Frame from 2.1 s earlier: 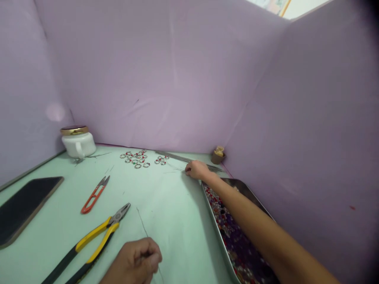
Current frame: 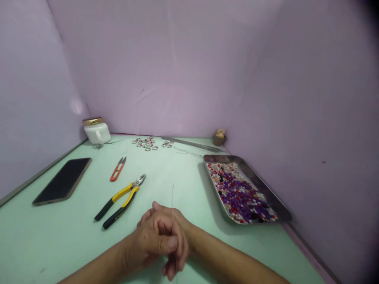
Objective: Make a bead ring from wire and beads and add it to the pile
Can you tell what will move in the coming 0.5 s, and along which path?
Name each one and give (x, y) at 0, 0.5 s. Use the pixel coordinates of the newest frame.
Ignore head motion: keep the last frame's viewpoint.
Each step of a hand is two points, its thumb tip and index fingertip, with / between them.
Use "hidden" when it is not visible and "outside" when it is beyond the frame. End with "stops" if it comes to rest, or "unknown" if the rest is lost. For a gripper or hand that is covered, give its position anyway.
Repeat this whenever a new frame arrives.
thin silver wire: (172, 221) (181, 222)
left hand: (179, 236)/(176, 253) (188, 240)/(187, 254)

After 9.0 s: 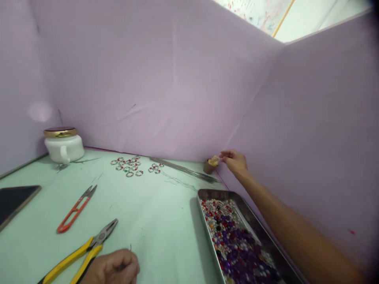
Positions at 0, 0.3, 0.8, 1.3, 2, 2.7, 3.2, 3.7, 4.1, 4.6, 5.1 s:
thin silver wire: hidden (126, 253) (124, 250) (124, 254) outside (178, 279) (177, 273) (173, 278) outside outside outside
yellow and black pliers: (84, 254) (84, 254) (84, 254) (84, 254) (84, 254) (91, 270) outside outside outside outside outside
right hand: (222, 156)/(221, 152) (201, 195)/(182, 197) outside outside outside (177, 271)/outside (176, 277)/outside (170, 283)/outside outside (179, 262)/outside (169, 271)/outside

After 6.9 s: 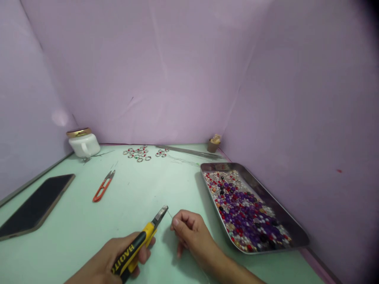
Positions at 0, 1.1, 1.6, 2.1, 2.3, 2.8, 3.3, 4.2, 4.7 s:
thin silver wire: (175, 222) (175, 222) (174, 226) (180, 216) (177, 221) (181, 226) (198, 230) (164, 217) (165, 204)
yellow and black pliers: hidden (141, 243) (136, 237) (140, 243) (142, 245) (140, 242) (135, 228) (132, 234) (132, 234)
red thread snips: (104, 186) (104, 186) (104, 186) (104, 186) (104, 186) (104, 186) (104, 186) (105, 180) (123, 191)
right hand: (170, 218)/(172, 230) (173, 217)/(172, 229) (171, 227)/(173, 239) (179, 213)/(178, 223) (176, 217)/(176, 229) (178, 218)/(180, 231) (185, 215)/(187, 220) (158, 203)/(158, 215) (163, 197)/(163, 207)

